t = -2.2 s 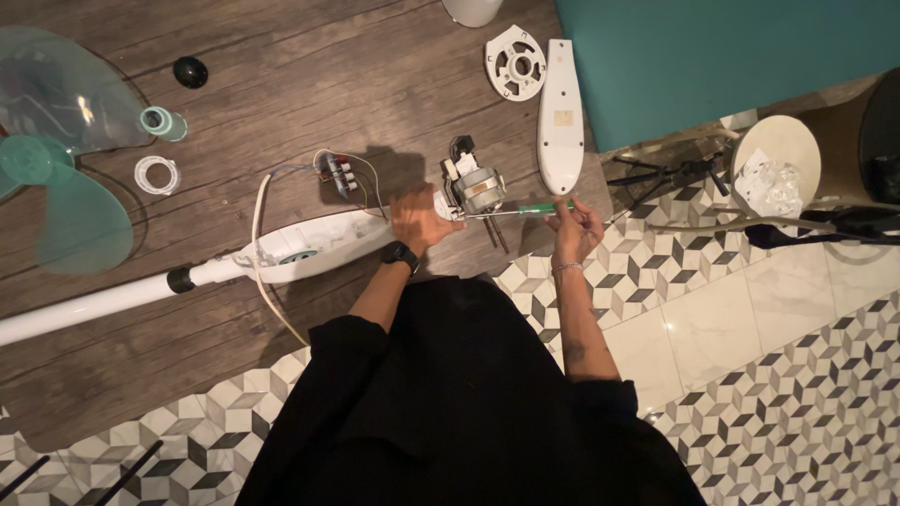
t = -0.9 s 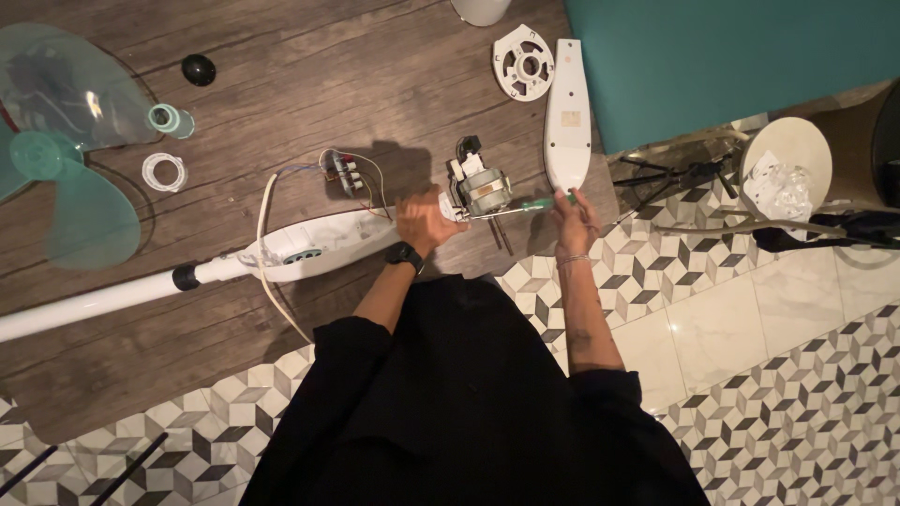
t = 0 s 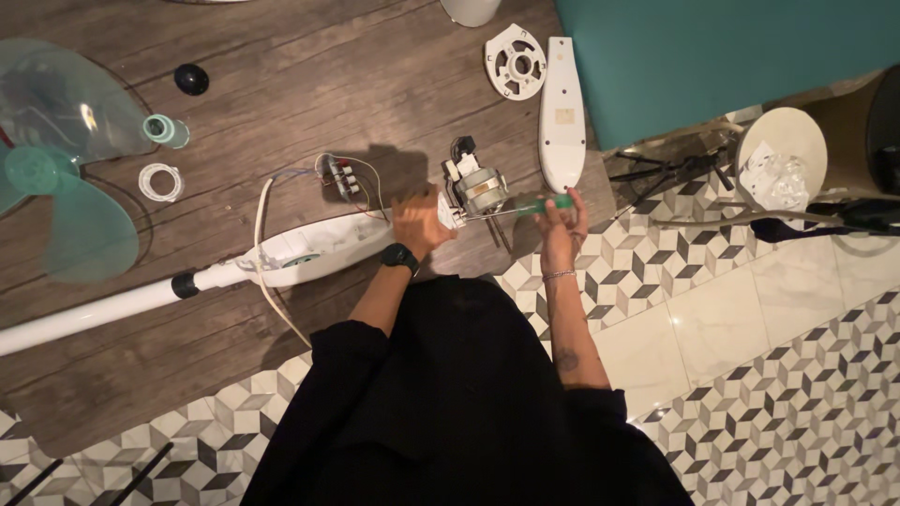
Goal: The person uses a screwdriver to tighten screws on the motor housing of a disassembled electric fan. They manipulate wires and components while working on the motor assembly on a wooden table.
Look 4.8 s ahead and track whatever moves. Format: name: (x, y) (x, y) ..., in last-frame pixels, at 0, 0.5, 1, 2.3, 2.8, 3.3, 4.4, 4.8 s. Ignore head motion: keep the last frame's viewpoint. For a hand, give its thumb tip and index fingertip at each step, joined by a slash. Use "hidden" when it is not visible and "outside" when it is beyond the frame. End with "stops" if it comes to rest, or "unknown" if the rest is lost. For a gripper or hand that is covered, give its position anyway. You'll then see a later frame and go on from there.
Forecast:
green-handled screwdriver: (526, 208) (550, 214) (550, 217) (524, 227) stops
left hand: (458, 236)/(433, 184) (458, 236)/(434, 188) (463, 234)/(441, 191) (460, 235)/(435, 202) stops
right hand: (548, 204)/(570, 189) (584, 211)/(608, 201) (579, 213)/(609, 202) (551, 224)/(575, 217) (550, 222)/(570, 222) (553, 216)/(567, 219) (553, 223)/(564, 212) (547, 217)/(558, 209)

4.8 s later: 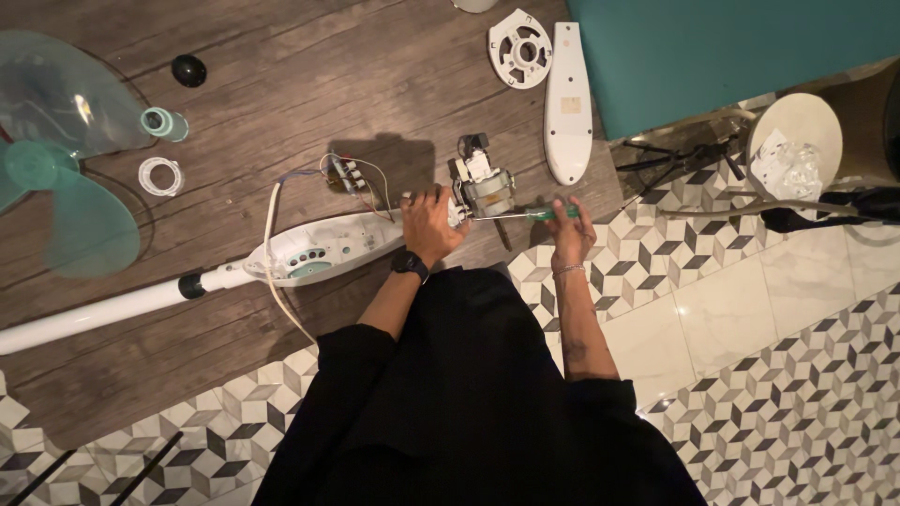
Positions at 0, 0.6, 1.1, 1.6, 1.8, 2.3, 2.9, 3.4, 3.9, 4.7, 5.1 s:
right hand: (558, 204)/(570, 196) (561, 206)/(573, 195) (561, 204)/(570, 191) (563, 193)/(576, 182) (573, 200)/(587, 187) (575, 205)/(590, 195) (570, 208)/(584, 199) (568, 212)/(583, 207) stops

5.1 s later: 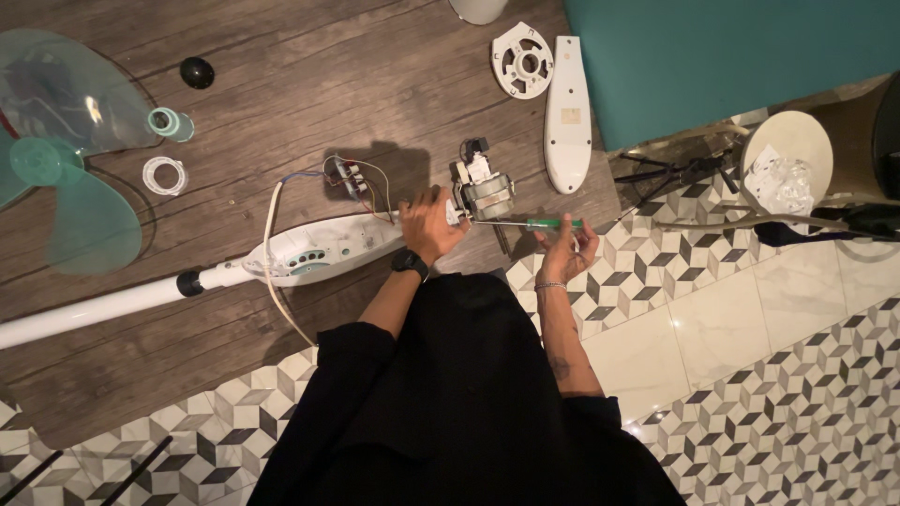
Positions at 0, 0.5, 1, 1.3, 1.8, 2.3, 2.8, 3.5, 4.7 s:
right hand: (565, 217)/(581, 220) (571, 220)/(584, 224) (566, 218)/(581, 219) (567, 216)/(581, 218) (567, 216)/(582, 220) (566, 215)/(580, 223) (563, 215)/(577, 214) (564, 213)/(572, 203) (559, 214)/(564, 198)

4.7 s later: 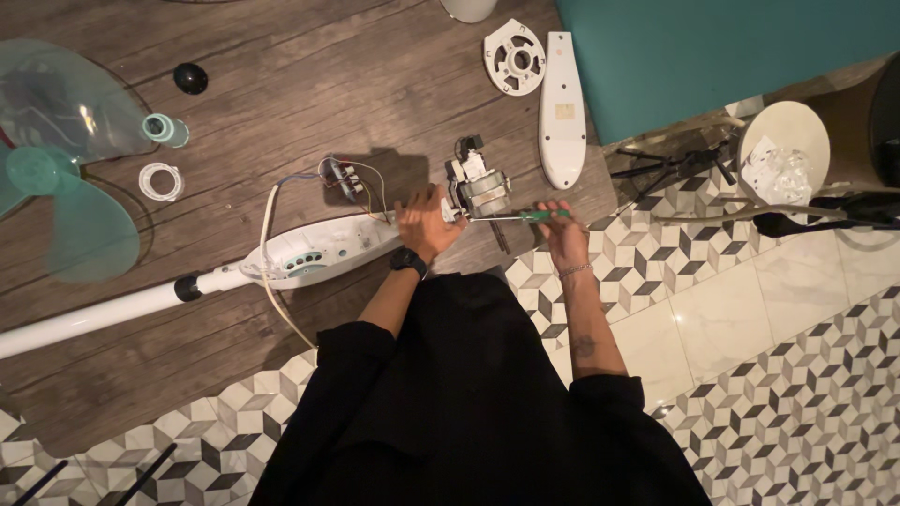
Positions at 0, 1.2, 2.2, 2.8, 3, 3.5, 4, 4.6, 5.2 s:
right hand: (556, 211)/(560, 196) (552, 208)/(566, 216) (553, 205)/(562, 205) (559, 212)/(563, 200) (557, 210)/(561, 196) (556, 206)/(562, 192) (540, 206)/(549, 195) (556, 215)/(575, 213) (559, 220)/(577, 223)

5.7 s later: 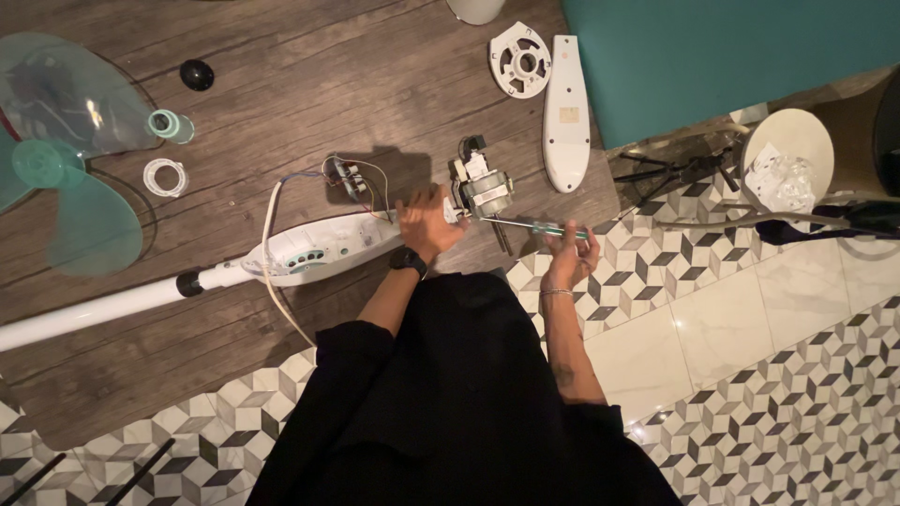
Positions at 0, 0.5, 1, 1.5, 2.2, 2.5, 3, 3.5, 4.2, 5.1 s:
green-handled screwdriver: (537, 228) (545, 208) (502, 224) (491, 225) (517, 229) (564, 211) (539, 213) (533, 217) (532, 217) (534, 204)
left hand: (466, 223)/(445, 195) (450, 232)/(446, 182) (453, 234)/(438, 182) (454, 232)/(442, 184) (454, 234)/(445, 181) (474, 216)/(443, 183) stops
right hand: (570, 225)/(585, 227) (557, 193)/(574, 176) (474, 216)/(481, 212) (461, 215)/(476, 226) (497, 208)/(496, 216) (579, 196)/(583, 186) (567, 204)/(572, 202) (562, 208)/(571, 211) (560, 210)/(575, 215) (552, 196)/(581, 188)

